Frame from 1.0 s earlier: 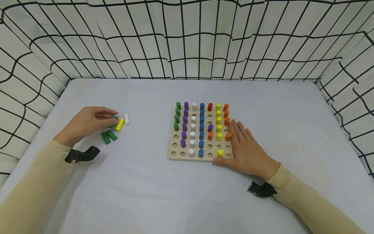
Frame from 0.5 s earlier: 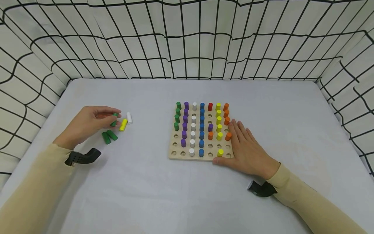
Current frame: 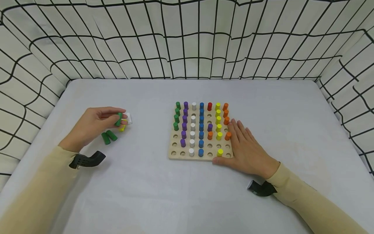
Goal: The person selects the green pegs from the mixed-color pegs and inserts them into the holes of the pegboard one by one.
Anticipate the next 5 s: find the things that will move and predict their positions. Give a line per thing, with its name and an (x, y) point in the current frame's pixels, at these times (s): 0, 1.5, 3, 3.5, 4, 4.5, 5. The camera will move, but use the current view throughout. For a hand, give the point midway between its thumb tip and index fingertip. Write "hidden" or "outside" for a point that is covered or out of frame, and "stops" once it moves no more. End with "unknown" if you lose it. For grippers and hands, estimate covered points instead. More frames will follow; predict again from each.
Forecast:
green wooden peg: (119, 120) (152, 123) (175, 133) stops
left hand: (118, 114) (149, 119) (169, 133) stops

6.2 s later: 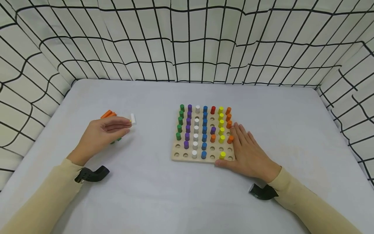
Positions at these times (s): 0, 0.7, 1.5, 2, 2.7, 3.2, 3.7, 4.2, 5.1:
green wooden peg: (110, 138) (110, 138) (110, 138) (108, 136) (109, 135) (109, 135) (108, 136) (107, 134) (122, 130)
left hand: (124, 126) (106, 129) (107, 134) (107, 134) (107, 134) (107, 135) (107, 137) (106, 135) (120, 131)

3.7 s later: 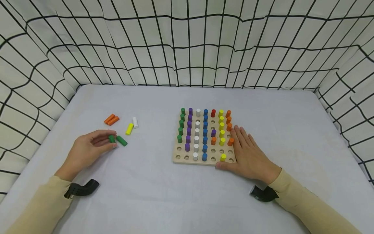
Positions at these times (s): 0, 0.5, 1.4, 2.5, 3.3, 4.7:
green wooden peg: (112, 139) (110, 136) (125, 132) (157, 132) (171, 134) (179, 144)
left hand: (110, 139) (109, 137) (123, 133) (155, 134) (169, 135) (176, 145)

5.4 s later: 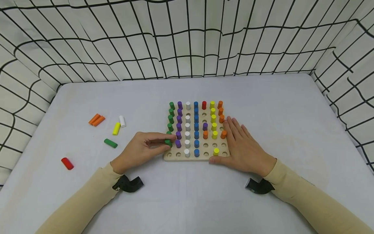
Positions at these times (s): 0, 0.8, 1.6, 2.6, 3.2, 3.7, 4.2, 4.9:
left hand: (165, 144) (161, 142) (129, 136) (110, 138) (112, 142) (113, 140) (112, 141) (110, 143)

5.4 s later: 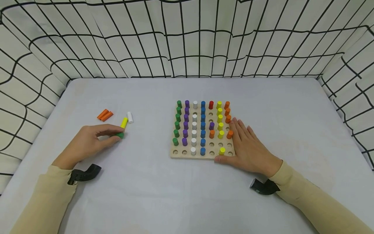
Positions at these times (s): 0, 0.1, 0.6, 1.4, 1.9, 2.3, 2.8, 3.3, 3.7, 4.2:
green wooden peg: (120, 135) (120, 135) (130, 133) (149, 134) (155, 137) (162, 140) (164, 144) (172, 151) (175, 151) (176, 151)
left hand: (115, 136) (116, 136) (124, 134) (144, 132) (151, 137) (157, 140) (159, 145) (166, 150) (168, 151) (169, 152)

